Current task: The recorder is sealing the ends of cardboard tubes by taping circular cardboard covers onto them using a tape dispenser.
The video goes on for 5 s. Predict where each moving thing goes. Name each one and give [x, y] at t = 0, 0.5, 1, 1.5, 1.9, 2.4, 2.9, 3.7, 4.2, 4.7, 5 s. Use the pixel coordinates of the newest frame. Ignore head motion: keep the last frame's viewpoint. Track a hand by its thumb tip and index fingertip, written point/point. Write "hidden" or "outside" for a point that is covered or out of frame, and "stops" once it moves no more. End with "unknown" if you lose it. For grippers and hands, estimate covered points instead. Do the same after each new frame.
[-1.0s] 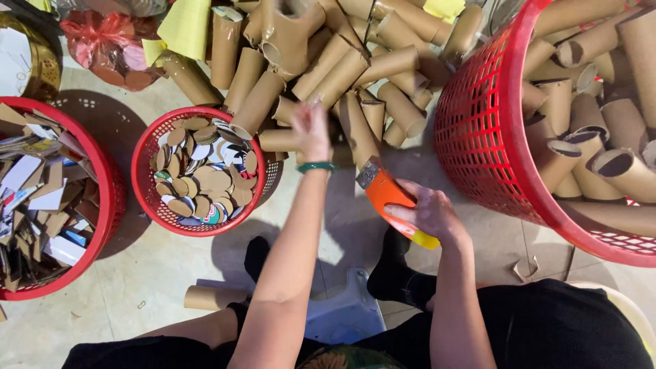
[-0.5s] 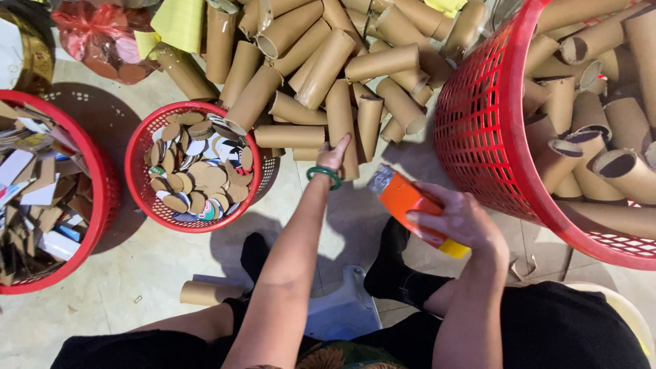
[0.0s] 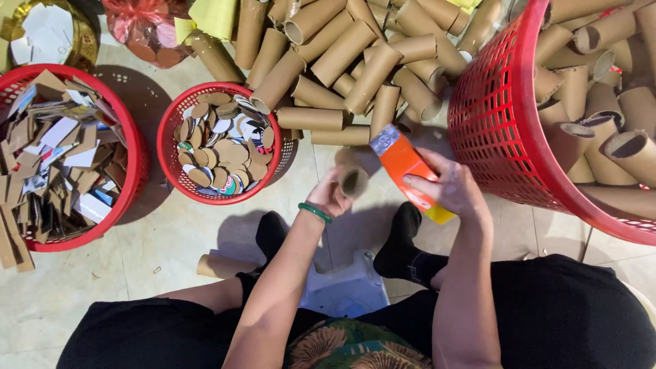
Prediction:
orange tape dispenser: [410, 174] [392, 173] [390, 175] [391, 175] [399, 174] [406, 177] [398, 178] [395, 185] [412, 185] [415, 196] [419, 199]
brown cardboard tube: [351, 176] [335, 161] stops
small red basket of cardboard discs: [221, 142] [221, 142] [220, 143] [238, 156] stops
left hand: [344, 169]/[360, 173] [322, 149]/[342, 157] [284, 145]/[274, 134] [294, 149]/[289, 147] [316, 147]/[315, 140] [329, 149]/[326, 145] [332, 135]/[324, 133] [351, 147]/[360, 146] [320, 125]/[319, 127] [296, 132]/[291, 134] [301, 136]/[294, 138]
right hand: [407, 181]/[413, 149] [389, 181]/[395, 151] [391, 184]/[395, 153] [392, 183]/[398, 154] [399, 182]/[406, 150] [409, 188]/[413, 156] [412, 199]/[409, 158] [412, 210]/[405, 166] [430, 204]/[420, 169] [421, 205]/[414, 178] [425, 206]/[417, 179]

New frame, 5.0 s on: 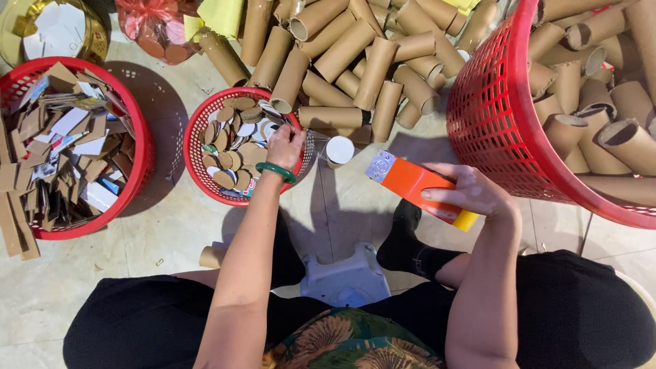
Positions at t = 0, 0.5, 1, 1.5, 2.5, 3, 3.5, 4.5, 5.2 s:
orange tape dispenser: [418, 189] [401, 183] [389, 208] [404, 173] [421, 156] [425, 160] [436, 165] [409, 190] [387, 188]
brown cardboard tube: [337, 156] [337, 156] [356, 177] [328, 230] [340, 152] [334, 156] stops
left hand: [303, 131]/[296, 133] [312, 140]/[308, 143] [330, 154]/[336, 152] [351, 162]/[338, 150] [353, 161]/[331, 138] [350, 173]/[318, 129] [327, 114]/[381, 123] [311, 134]/[311, 134] [317, 139]/[319, 142]
right hand: [424, 195]/[417, 170] [399, 189]/[402, 162] [373, 209]/[379, 184] [401, 185]/[406, 149] [432, 177]/[437, 136] [438, 183]/[441, 138] [462, 196]/[460, 141] [414, 199]/[413, 167] [381, 194]/[386, 166]

